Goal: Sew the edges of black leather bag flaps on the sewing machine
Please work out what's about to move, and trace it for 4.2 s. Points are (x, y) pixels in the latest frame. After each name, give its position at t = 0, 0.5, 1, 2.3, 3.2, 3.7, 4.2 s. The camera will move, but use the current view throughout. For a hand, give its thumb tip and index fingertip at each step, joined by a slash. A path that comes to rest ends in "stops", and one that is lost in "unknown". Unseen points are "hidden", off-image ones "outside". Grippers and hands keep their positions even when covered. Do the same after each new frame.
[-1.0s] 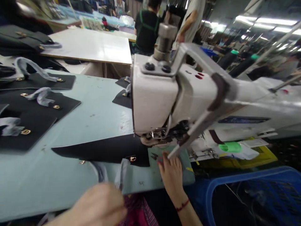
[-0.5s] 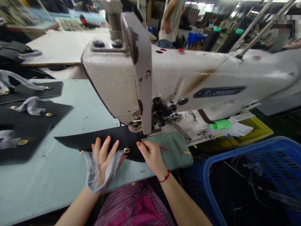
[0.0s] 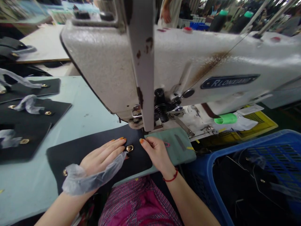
black leather bag flap with wrapped handle: (99, 157) (103, 152) (103, 148) (99, 146) (92, 147) (97, 143) (106, 137)
left hand: (122, 158)/(126, 147) (123, 155)/(124, 145) (121, 144)/(123, 138) (120, 143)/(121, 136) (118, 136)/(121, 136) (121, 125)/(116, 122) unknown
right hand: (141, 140)/(147, 151) (140, 137)/(146, 147) (141, 140)/(149, 152) (142, 149)/(143, 163) (141, 145)/(145, 158) (139, 136)/(143, 149) (137, 129)/(140, 142)

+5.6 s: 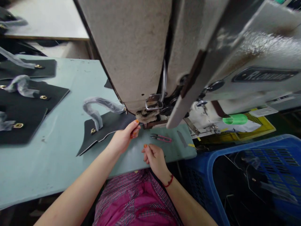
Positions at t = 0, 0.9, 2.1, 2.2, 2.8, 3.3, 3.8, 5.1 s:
black leather bag flap with wrapped handle: (108, 129) (111, 144) (121, 161) (127, 166) (142, 156) (143, 166) (140, 166) (137, 165)
right hand: (145, 145)/(142, 154) (146, 146)/(145, 158) (136, 127)/(139, 141) (139, 129)/(144, 141) (143, 130)/(150, 140) (146, 160)/(145, 162) (148, 160)/(149, 167) (147, 149)/(146, 161)

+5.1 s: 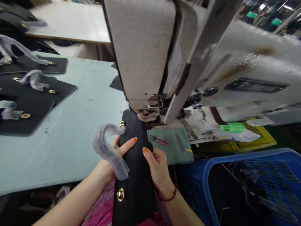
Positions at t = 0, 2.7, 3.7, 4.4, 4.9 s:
black leather bag flap with wrapped handle: (134, 163) (122, 130) (118, 128) (123, 129) (127, 131)
right hand: (144, 148)/(143, 160) (145, 122)/(140, 132) (144, 121)/(136, 129) (141, 124)/(133, 130) (139, 124)/(145, 137)

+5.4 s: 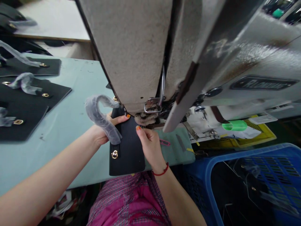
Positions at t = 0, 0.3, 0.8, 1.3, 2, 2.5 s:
left hand: (130, 118)/(131, 109) (129, 121)/(131, 114) (129, 123)/(131, 123) (129, 122)/(134, 118) (129, 121)/(134, 118) (131, 133)/(133, 125)
right hand: (138, 127)/(147, 141) (138, 128)/(146, 141) (137, 131)/(145, 144) (137, 128)/(147, 141) (137, 130)/(144, 142) (150, 127)/(154, 135)

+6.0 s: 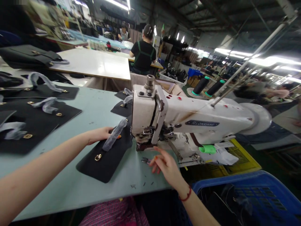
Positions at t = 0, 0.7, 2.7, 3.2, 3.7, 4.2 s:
small dark bobbin: hidden hidden hidden hidden (127, 173) (127, 166)
left hand: (123, 133)/(120, 132) (139, 148)/(140, 143) unknown
right hand: (156, 156)/(153, 148) (146, 144)/(144, 149) unknown

